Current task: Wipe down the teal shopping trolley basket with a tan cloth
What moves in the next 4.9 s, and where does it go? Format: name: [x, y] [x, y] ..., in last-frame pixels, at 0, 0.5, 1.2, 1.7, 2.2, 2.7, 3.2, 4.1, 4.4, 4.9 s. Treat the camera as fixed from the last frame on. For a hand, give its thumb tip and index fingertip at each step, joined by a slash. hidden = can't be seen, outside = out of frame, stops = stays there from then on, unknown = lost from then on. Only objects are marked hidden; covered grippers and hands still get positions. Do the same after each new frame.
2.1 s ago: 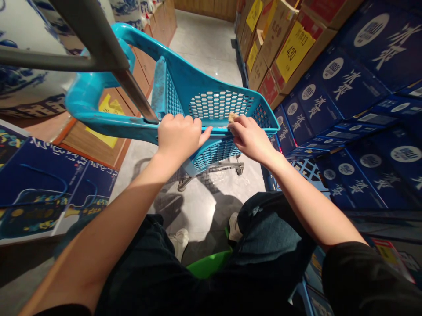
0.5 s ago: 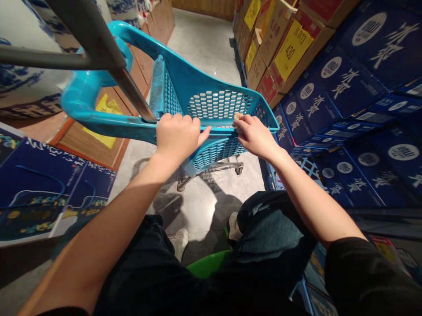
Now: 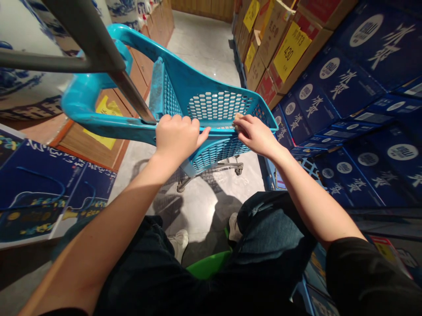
tan cloth: [237, 118] [238, 120] [237, 117] [240, 118] [222, 116] [247, 119] [224, 115] [248, 119] [227, 116] [234, 118]
right hand: [238, 133]/[230, 125] [242, 129]/[234, 127] [238, 131]/[229, 126] [243, 130]/[237, 130] [222, 135]/[214, 124] [247, 134]/[239, 127] [226, 132]/[216, 127] [248, 133]/[241, 128] [228, 133]/[219, 128] [236, 137]/[226, 128]

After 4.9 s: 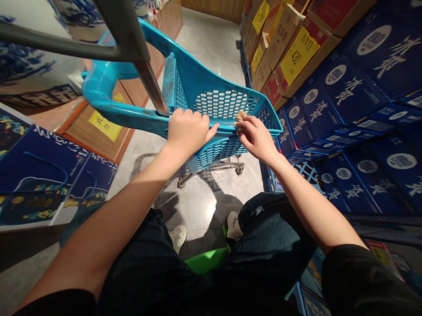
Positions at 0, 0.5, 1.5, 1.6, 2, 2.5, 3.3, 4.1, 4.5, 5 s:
tan cloth: [241, 117] [233, 116] [228, 116] [225, 115] [243, 118] [229, 115] [244, 118] [245, 118] [231, 115] [236, 115]
right hand: [241, 135]/[232, 127] [233, 134]/[224, 127] [231, 133]/[222, 128] [228, 134]/[218, 128] [245, 135]/[236, 128] [231, 132]/[222, 128] [244, 134]/[236, 128] [244, 135]/[237, 128] [231, 133]/[222, 127] [236, 133]/[228, 127]

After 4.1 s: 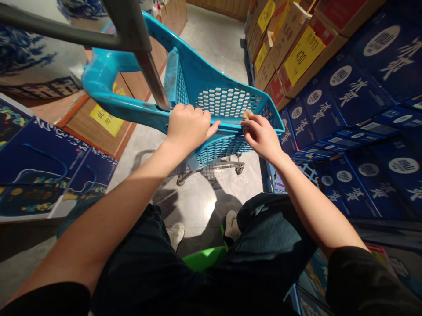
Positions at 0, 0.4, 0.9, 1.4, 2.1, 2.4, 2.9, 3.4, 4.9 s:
teal shopping trolley: [196, 95] [196, 95] [196, 94] [196, 95] [197, 94] [196, 94] [192, 94] [199, 96] [186, 101]
tan cloth: [247, 116] [233, 112] [238, 113] [233, 113] [247, 116] [227, 112] [246, 118] [240, 116] [233, 121]
left hand: [216, 123]/[206, 122] [216, 123]/[207, 121] [217, 122]/[208, 121] [216, 123]/[205, 122] [217, 123]/[206, 123] [215, 123]/[206, 122] [212, 123]/[202, 123] [224, 125]/[222, 121] [211, 133]/[208, 130]
right hand: [246, 133]/[238, 126] [233, 131]/[224, 125] [238, 131]/[230, 125] [234, 129]/[226, 124] [247, 130]/[240, 126] [230, 128]/[222, 124] [246, 133]/[238, 129] [239, 136]/[230, 127] [235, 137]/[227, 132]

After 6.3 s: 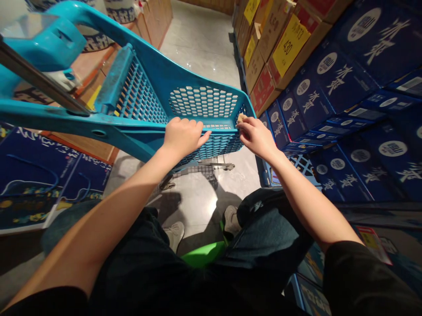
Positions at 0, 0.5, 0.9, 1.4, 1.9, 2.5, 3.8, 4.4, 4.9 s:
tan cloth: [241, 118] [219, 119] [242, 118] [214, 117] [238, 118] [232, 119] [221, 118] [240, 119] [218, 118]
right hand: [242, 135]/[234, 129] [223, 136]/[214, 129] [242, 136]/[235, 126] [219, 138]/[207, 128] [240, 136]/[230, 128] [235, 137]/[224, 128] [226, 138]/[214, 127] [243, 135]/[235, 130] [224, 138]/[212, 129]

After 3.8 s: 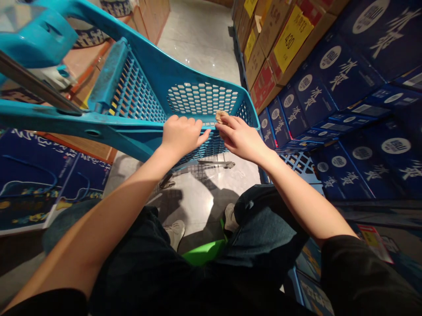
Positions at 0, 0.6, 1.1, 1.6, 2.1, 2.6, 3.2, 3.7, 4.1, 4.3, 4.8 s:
tan cloth: [221, 116] [241, 117] [218, 116] [229, 116] [237, 116] [210, 116] [231, 115] [233, 116] [222, 116] [219, 115] [232, 116]
right hand: [226, 137]/[214, 125] [244, 133]/[235, 128] [224, 136]/[212, 127] [233, 133]/[225, 127] [240, 135]/[229, 126] [218, 137]/[202, 124] [234, 137]/[225, 126] [237, 136]/[227, 124] [229, 136]/[218, 126] [225, 137]/[213, 124] [236, 137]/[225, 126]

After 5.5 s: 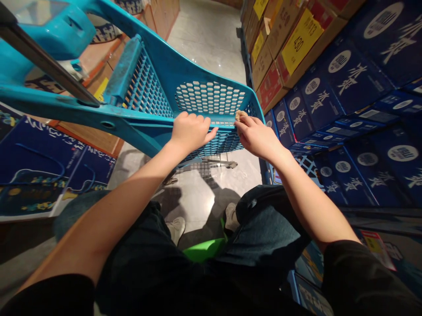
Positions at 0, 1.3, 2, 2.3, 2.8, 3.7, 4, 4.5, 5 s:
tan cloth: [240, 116] [223, 114] [225, 115] [235, 115] [224, 115] [215, 113] [238, 115] [219, 114] [247, 116]
right hand: [243, 135]/[234, 125] [230, 136]/[216, 123] [231, 136]/[220, 124] [238, 136]/[227, 123] [229, 135]/[219, 125] [222, 137]/[209, 120] [241, 136]/[232, 124] [225, 135]/[214, 123] [248, 136]/[239, 125]

